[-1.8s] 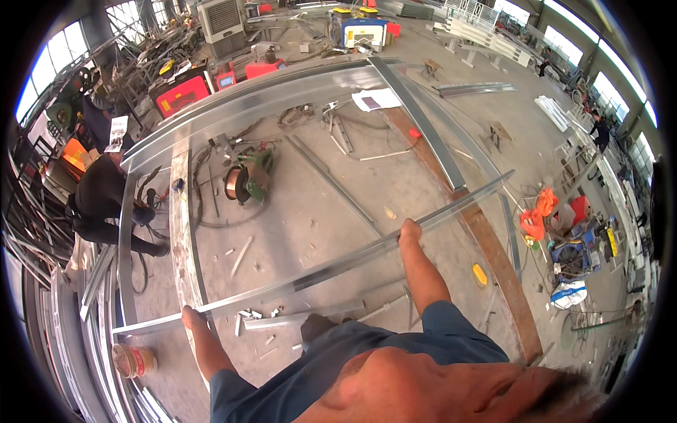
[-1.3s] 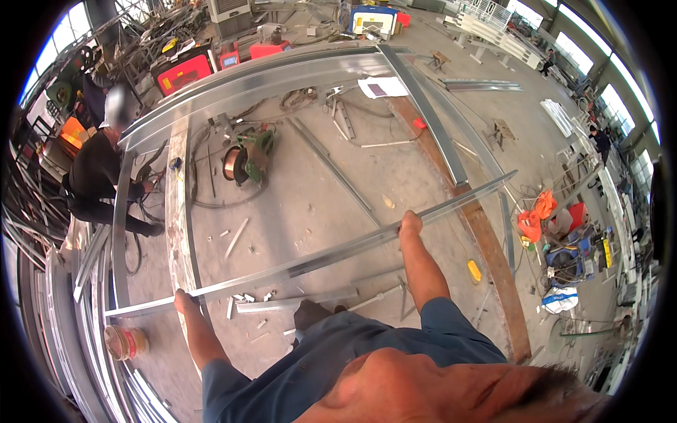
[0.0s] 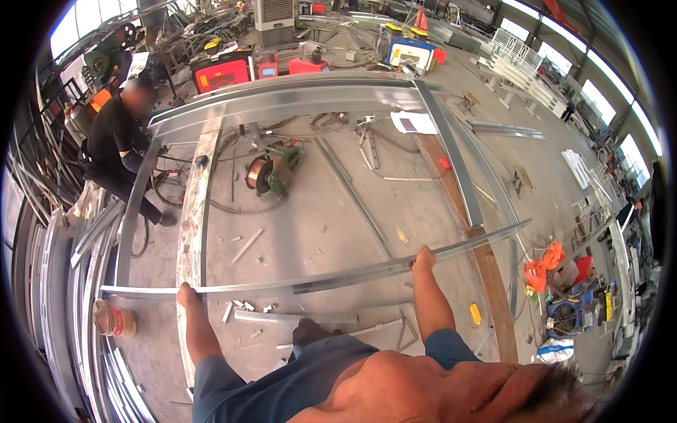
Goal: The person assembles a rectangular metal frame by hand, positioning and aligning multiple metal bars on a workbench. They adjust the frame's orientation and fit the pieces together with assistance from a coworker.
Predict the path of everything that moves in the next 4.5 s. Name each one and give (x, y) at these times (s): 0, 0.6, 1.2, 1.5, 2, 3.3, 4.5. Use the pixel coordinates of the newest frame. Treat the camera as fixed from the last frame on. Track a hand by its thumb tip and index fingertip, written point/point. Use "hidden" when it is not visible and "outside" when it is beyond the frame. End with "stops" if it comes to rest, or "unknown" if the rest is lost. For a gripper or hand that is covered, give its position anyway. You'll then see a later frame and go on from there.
long galvanized metal channel bar: (312, 282) (306, 285) (301, 286) (300, 287) stops

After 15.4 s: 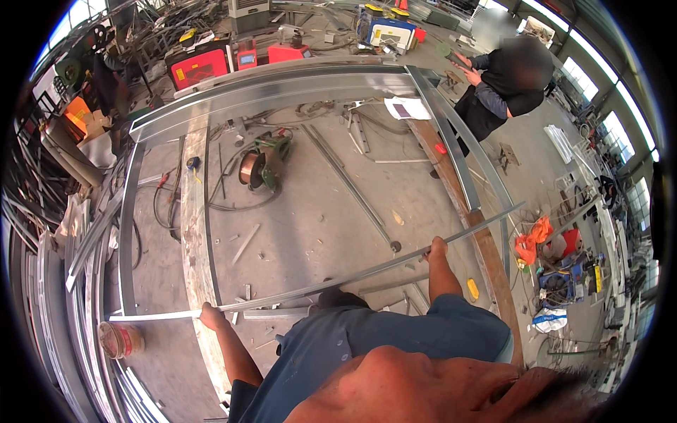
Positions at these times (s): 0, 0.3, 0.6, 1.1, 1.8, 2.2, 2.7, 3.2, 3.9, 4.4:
long galvanized metal channel bar: (326, 286) (326, 285) (327, 283) (331, 283) (333, 283) (328, 283) (332, 284) (336, 281) stops

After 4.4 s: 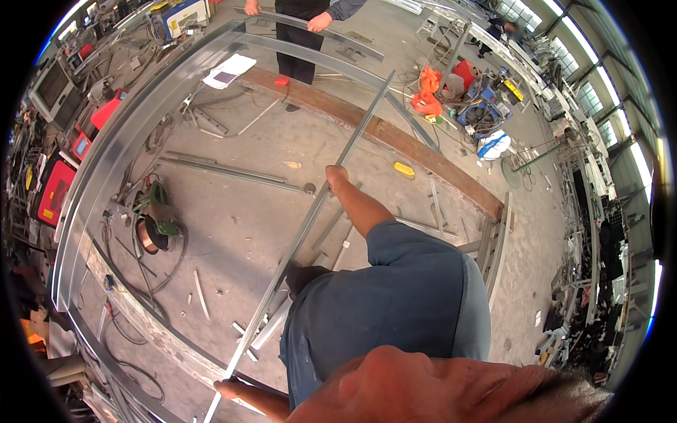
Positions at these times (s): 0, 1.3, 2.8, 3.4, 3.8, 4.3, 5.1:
long galvanized metal channel bar: (281, 270) (278, 272) (308, 222) (327, 185) (337, 180) (342, 169) (348, 159)
short galvanized metal channel bar: (312, 26) (312, 26) (312, 26) (355, 31) (355, 29) (358, 23) (354, 22)
left hand: (215, 381)/(224, 381) (215, 382)/(225, 382) (312, 231)/(296, 215) (321, 222)/(310, 214) (345, 188)/(328, 182) (344, 175)/(337, 170) (354, 163)/(345, 159)
right hand: (329, 170)/(327, 172) (328, 169)/(328, 171) (315, 182)/(322, 185) (390, 69)/(398, 68) (383, 72)/(384, 73) (382, 74)/(380, 81) (381, 71)/(380, 79)

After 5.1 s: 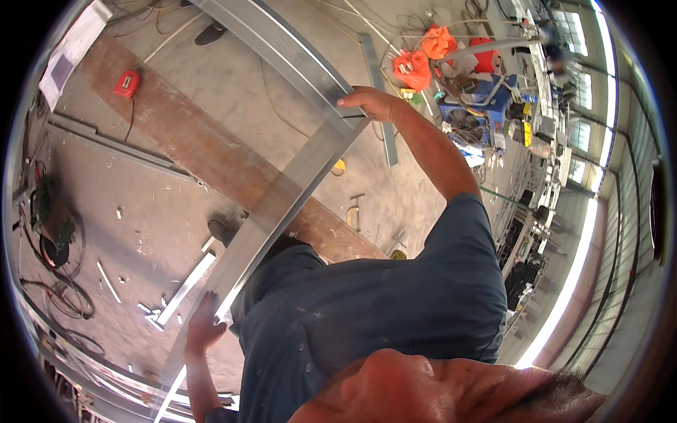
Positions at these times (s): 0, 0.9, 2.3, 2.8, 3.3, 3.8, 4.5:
long galvanized metal channel bar: (217, 298) (262, 237) (267, 229) (271, 216) (270, 192) (285, 188) (250, 252)
short galvanized metal channel bar: (249, 19) (308, 37) (306, 35) (317, 33) (316, 41) (313, 42) (257, 7)
left hand: (223, 323)/(214, 294) (271, 230)/(274, 200) (273, 235)/(268, 192) (292, 228)/(289, 183) (313, 195)/(320, 150) (311, 198)/(318, 153) (321, 194)/(329, 150)
right hand: (339, 101)/(334, 101) (375, 104)/(340, 98) (363, 120)/(337, 104) (368, 130)/(350, 108) (369, 138)/(350, 118) (366, 134)/(348, 113) (381, 134)/(361, 111)

